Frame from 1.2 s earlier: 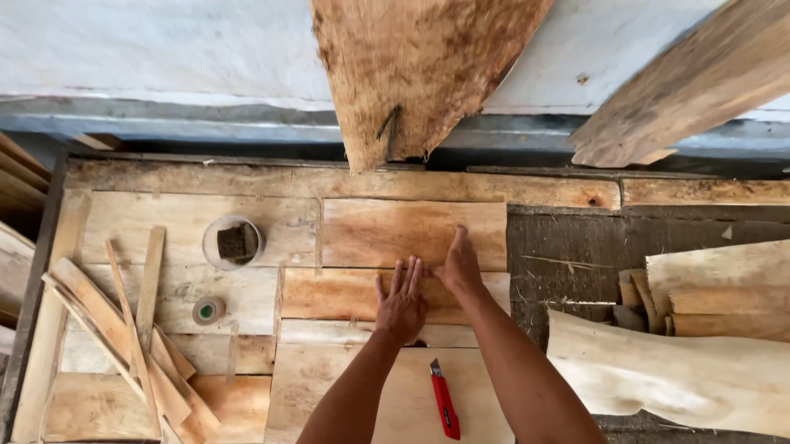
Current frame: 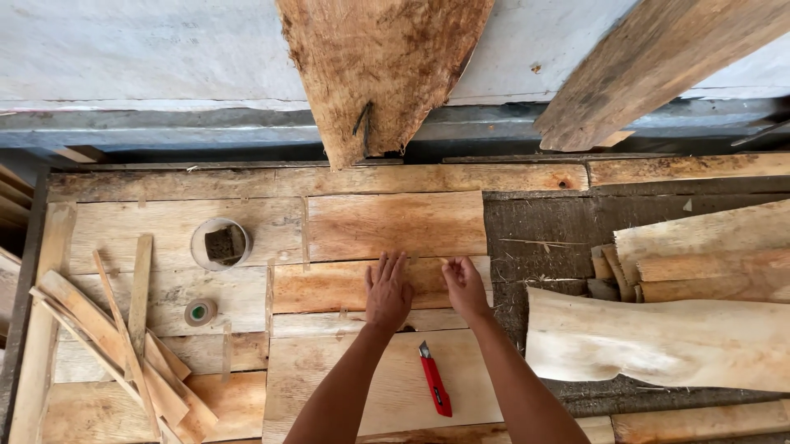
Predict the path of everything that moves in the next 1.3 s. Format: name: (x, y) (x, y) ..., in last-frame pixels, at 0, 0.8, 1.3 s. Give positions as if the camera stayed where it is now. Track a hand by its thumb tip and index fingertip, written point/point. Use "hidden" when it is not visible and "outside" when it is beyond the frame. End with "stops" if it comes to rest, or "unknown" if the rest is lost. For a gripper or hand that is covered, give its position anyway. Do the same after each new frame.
thin wood veneer sliver: (447, 263) (437, 322) (427, 355)
left hand: (406, 284)/(401, 252) (436, 327)/(433, 326) (424, 361)/(423, 357)
right hand: (444, 265)/(445, 266) (442, 323)/(446, 304) (431, 361)/(434, 354)

